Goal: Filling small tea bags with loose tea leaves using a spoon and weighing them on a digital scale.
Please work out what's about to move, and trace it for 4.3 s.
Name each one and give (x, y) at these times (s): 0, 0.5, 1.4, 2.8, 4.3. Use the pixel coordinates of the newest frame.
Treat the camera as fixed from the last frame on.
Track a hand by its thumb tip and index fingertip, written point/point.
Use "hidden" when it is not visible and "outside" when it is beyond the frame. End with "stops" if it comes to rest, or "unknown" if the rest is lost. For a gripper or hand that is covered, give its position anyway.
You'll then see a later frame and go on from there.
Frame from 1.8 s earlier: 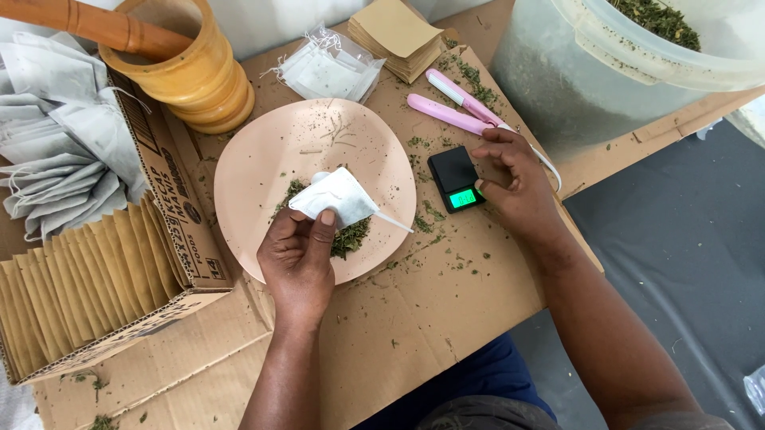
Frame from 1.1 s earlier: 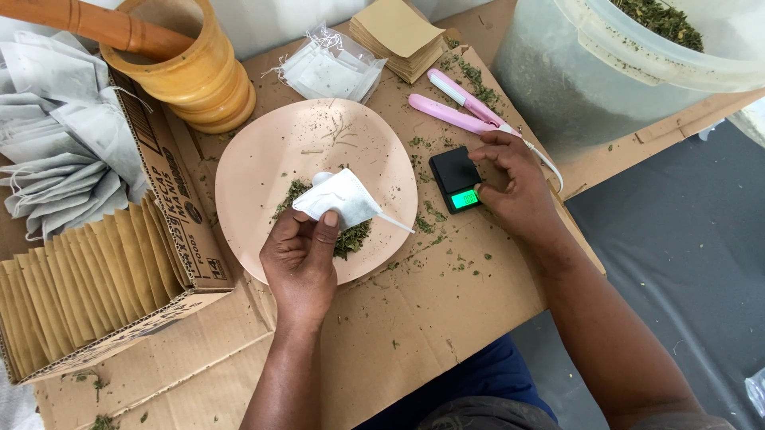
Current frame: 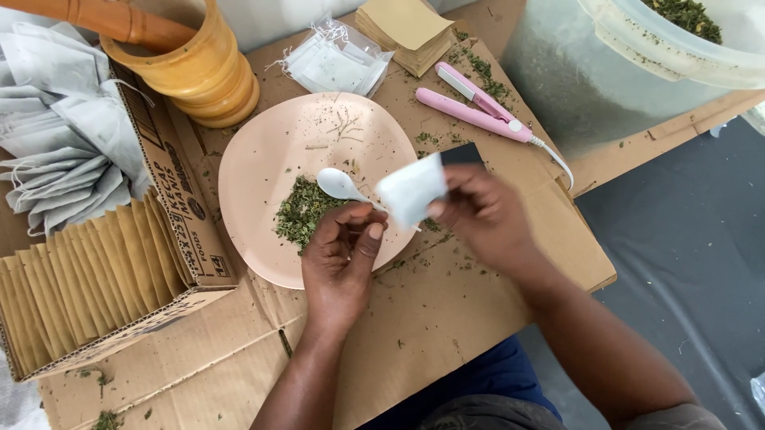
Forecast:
white drawstring tea bag: (412, 189) (478, 146) (465, 158) stops
left hand: (376, 225)/(370, 207) (361, 221)/(356, 203) stops
right hand: (426, 205)/(425, 177) (491, 160)/(494, 143) (498, 144)/(498, 137) (525, 136)/(509, 141) (497, 149)/(494, 142)

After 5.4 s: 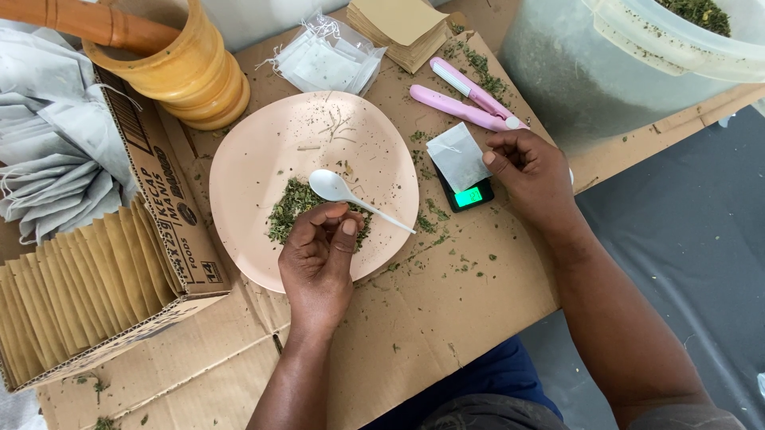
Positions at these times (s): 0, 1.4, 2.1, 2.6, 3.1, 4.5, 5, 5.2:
white drawstring tea bag: (459, 156) (353, 197) (277, 206) (307, 211) (306, 220) (320, 201) stops
white plastic spoon: (354, 199) hidden (353, 199) (324, 167) (317, 191) (339, 178) (348, 171) (349, 174)
left hand: (348, 224)/(346, 208) (361, 225)/(330, 188) (263, 207)/(267, 206) (285, 216)/(291, 220) (284, 219)/(293, 194) (310, 231)/(278, 180) (310, 229)/(283, 183) (310, 229)/(285, 183)
right hand: (487, 150)/(489, 141) (387, 203)/(385, 197) (371, 210)/(372, 201) (357, 139)/(349, 149) (337, 150)/(329, 177) (354, 173)/(337, 167) (370, 161)/(355, 150) (365, 167)/(352, 156)

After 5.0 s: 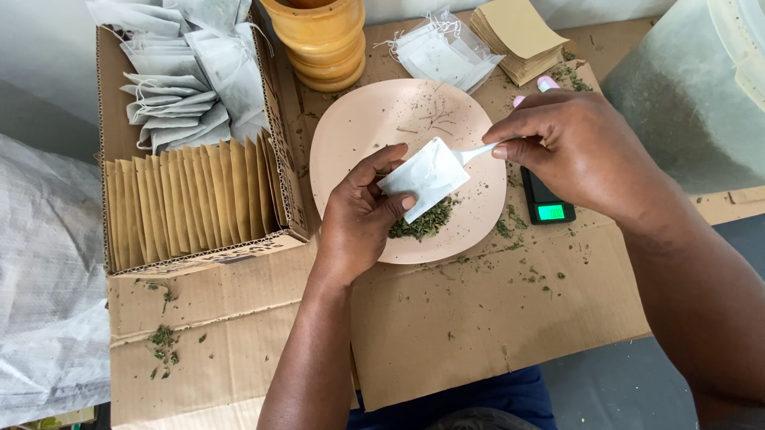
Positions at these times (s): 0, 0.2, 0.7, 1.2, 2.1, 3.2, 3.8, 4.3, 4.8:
white drawstring tea bag: (426, 178) (428, 178) (426, 179) (428, 181) (424, 180) (410, 173) (417, 176) (378, 165) (360, 160)
white plastic spoon: (472, 153) (473, 155) (479, 152) (477, 163) (494, 151) (449, 183) (460, 192) (460, 192) (447, 182)
left hand: (414, 199)/(401, 151) (414, 199)/(403, 152) (414, 200)/(406, 155) (417, 200)/(412, 160) (407, 197)/(403, 159) (395, 175)/(397, 165) (403, 175)/(403, 174) (363, 165)/(360, 168) (345, 161)/(346, 163)
right hand: (495, 149)/(484, 136) (489, 153)/(478, 141) (500, 152)/(489, 138) (487, 166)/(475, 153) (518, 154)/(507, 140) (467, 188)/(460, 180) (588, 175)/(574, 164) (511, 194)/(506, 185) (466, 201)/(457, 190)

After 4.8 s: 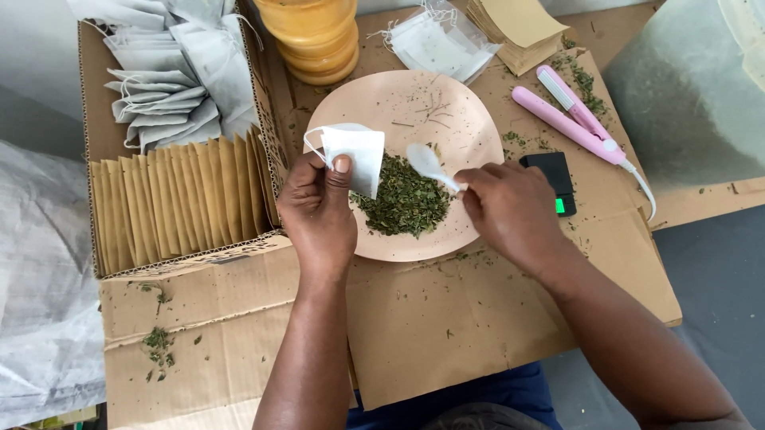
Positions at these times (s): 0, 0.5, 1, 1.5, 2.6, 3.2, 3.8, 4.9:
white drawstring tea bag: (355, 156) (358, 156) (361, 158) (362, 157) (364, 159) (376, 161) (395, 167) (376, 158)
white plastic spoon: (445, 178) (434, 135) (420, 142) (425, 140) (417, 141) (447, 108) (443, 111) (435, 144)
left hand: (339, 158)/(340, 160) (344, 157)/(346, 157) (347, 158)/(350, 156) (347, 159)/(351, 157) (348, 159)/(352, 158) (361, 162)/(369, 163) (378, 166)/(382, 181) (358, 157)/(368, 155)
right hand: (464, 197)/(456, 185) (465, 137)/(448, 127) (448, 133)/(430, 137) (452, 135)/(431, 135) (440, 140)/(420, 140) (489, 111)/(462, 98) (503, 108)/(465, 97) (468, 140)/(449, 139)

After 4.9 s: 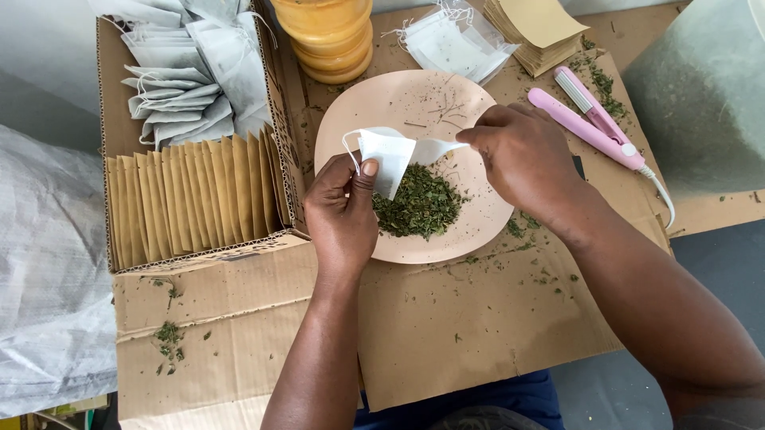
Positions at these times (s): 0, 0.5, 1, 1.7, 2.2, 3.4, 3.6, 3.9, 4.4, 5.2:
white drawstring tea bag: (387, 159) (388, 160) (389, 160) (388, 160) (386, 159) (395, 160) (394, 158) (406, 165) (434, 184) (452, 186)
white plastic spoon: (447, 146) (455, 144) (447, 149) (453, 140) (435, 148) (443, 108) (455, 118) (446, 165) (454, 167) (471, 171)
left hand: (369, 158)/(379, 156) (369, 157)/(379, 155) (371, 157)/(381, 155) (369, 159)/(379, 158) (366, 158)/(375, 154) (377, 163)/(384, 163) (378, 159)/(385, 158) (393, 166)/(398, 159) (445, 197)/(422, 153) (428, 181)/(426, 176)
right hand: (480, 142)/(460, 140) (487, 144)/(464, 140) (477, 145)/(456, 142) (485, 136)/(463, 133) (459, 146)/(438, 144) (490, 110)/(469, 93) (498, 121)/(476, 115) (465, 158)/(452, 148) (451, 182)/(442, 175) (465, 180)/(457, 179)

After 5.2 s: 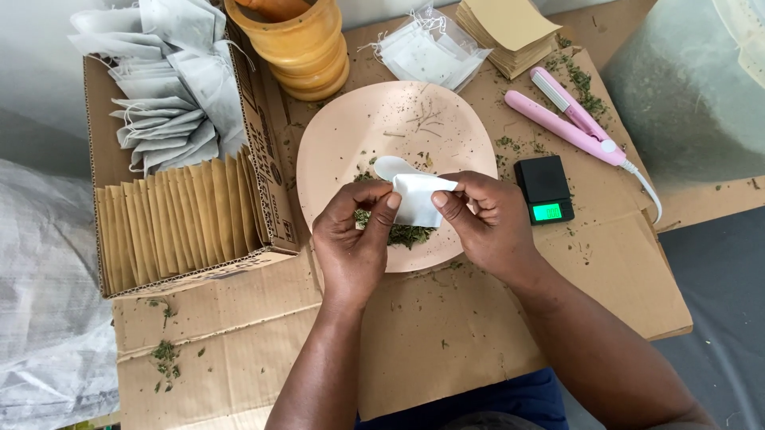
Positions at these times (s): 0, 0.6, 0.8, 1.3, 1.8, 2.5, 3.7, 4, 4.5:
white drawstring tea bag: (420, 198) (424, 206) (421, 201) (408, 196) (410, 194) (409, 195) (410, 196) (412, 197) (445, 210)
left hand: (395, 195)/(392, 191) (409, 199)/(409, 191) (404, 203)/(400, 199) (392, 192)/(390, 192) (390, 192)/(388, 191) (390, 191)/(387, 193) (392, 192)/(391, 192) (394, 192)/(394, 193) (428, 207)/(429, 203)
right hand: (432, 191)/(425, 191) (435, 190)/(429, 179) (453, 178)/(449, 168) (600, 191)/(554, 174) (581, 190)/(546, 179) (581, 189)/(546, 182) (574, 199)/(568, 169) (574, 199)/(569, 169) (474, 229)/(482, 194)

